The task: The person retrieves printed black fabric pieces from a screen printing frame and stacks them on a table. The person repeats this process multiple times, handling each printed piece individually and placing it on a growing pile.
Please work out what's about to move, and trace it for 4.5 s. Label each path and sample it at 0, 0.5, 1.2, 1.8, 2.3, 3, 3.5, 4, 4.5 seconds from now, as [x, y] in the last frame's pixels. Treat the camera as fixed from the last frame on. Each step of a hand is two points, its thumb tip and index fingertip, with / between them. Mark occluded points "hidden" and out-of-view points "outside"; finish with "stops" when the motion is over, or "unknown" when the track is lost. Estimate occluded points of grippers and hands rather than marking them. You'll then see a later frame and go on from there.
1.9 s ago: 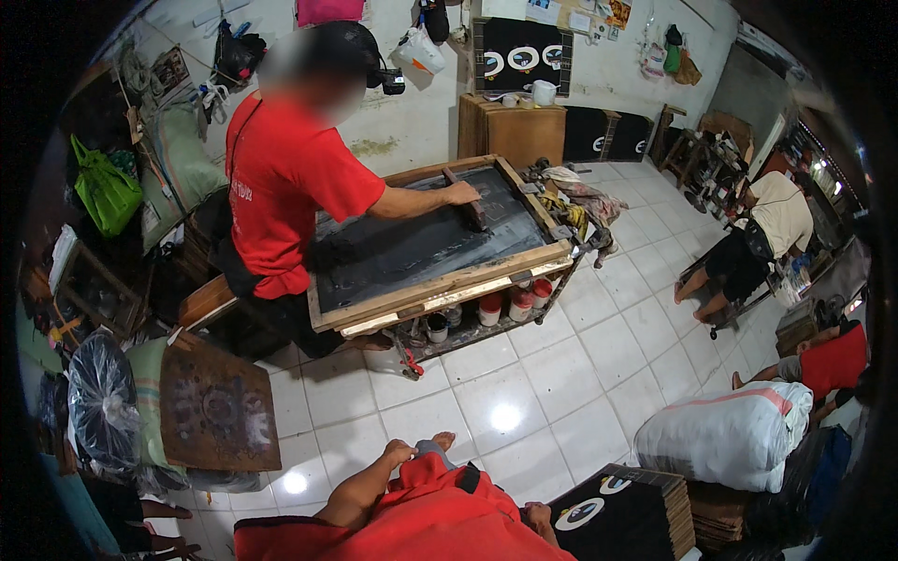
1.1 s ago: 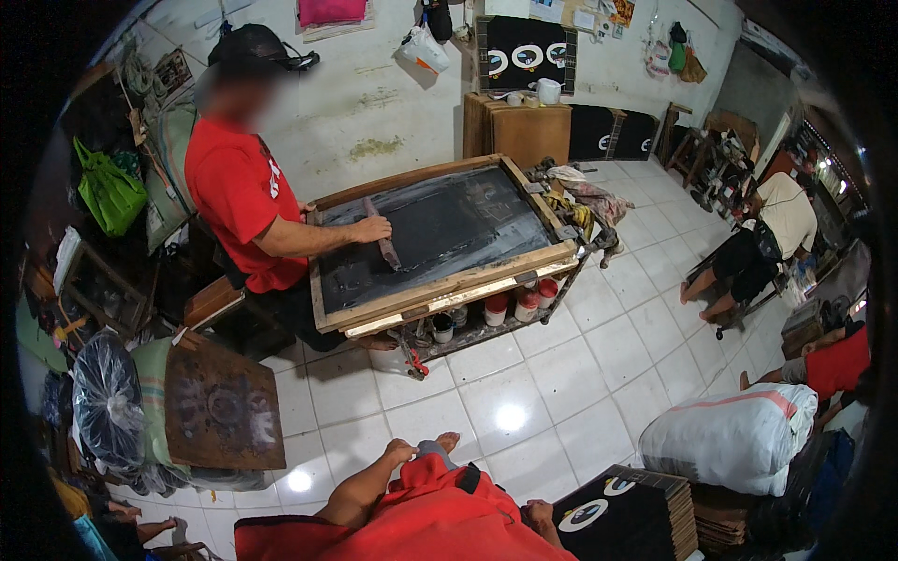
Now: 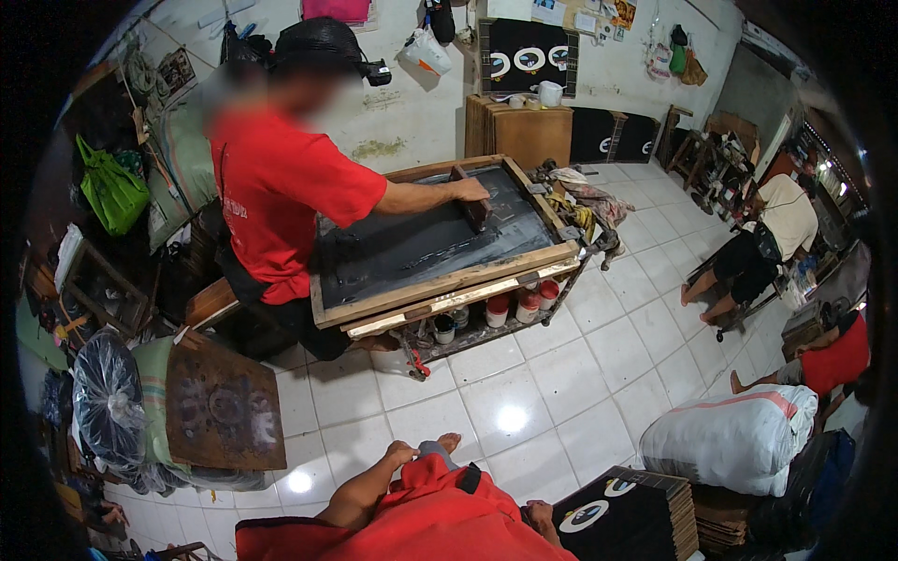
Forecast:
board with cat-printed black fabric: hidden hidden hidden hidden [429, 253] [460, 289] [511, 268] [538, 304] [452, 333]
left hand: [420, 452]/[412, 458] [418, 456]/[409, 459] [420, 451]/[413, 457] [352, 353]/[344, 356] [333, 319]/[330, 325] [354, 200]/[352, 196] [439, 110]/[445, 108] [437, 88]/[441, 101] [354, 195]/[365, 179]
right hand: [531, 504]/[526, 502] [531, 506]/[524, 505] [531, 504]/[527, 502] [520, 488]/[518, 487] [468, 280]/[462, 279] [451, 308]/[461, 304] [357, 295]/[368, 290] [343, 352]/[358, 351] [307, 280]/[313, 268]

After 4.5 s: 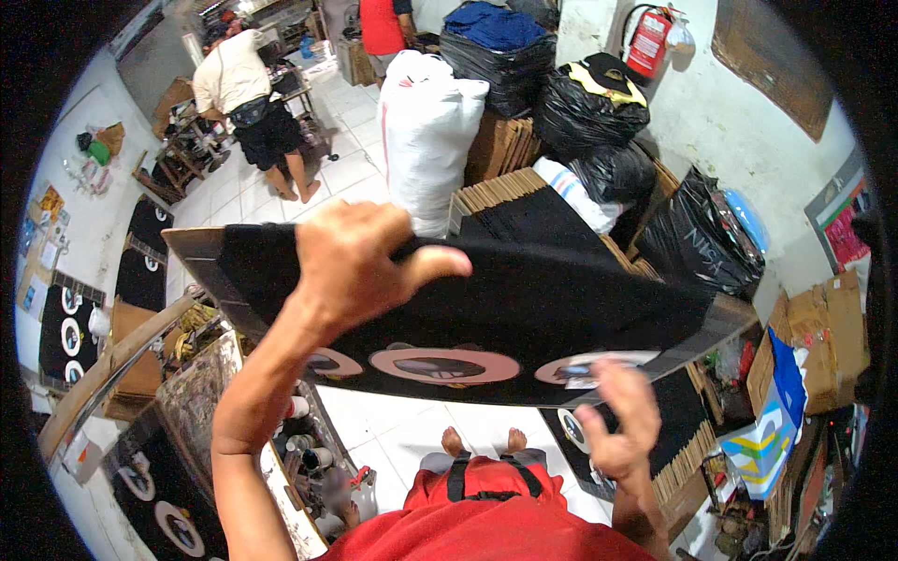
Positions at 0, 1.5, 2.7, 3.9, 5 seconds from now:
board with cat-printed black fabric: [449, 330] [497, 303] stops
left hand: [466, 262]/[395, 243] [416, 456]/[415, 461] [434, 440]/[433, 448] [399, 450]/[398, 457] [475, 462]/[473, 466]
right hand: [580, 413]/[587, 382] [529, 303]/[530, 295] [525, 287]/[526, 284] [584, 458]/[585, 462] [602, 448]/[601, 453]

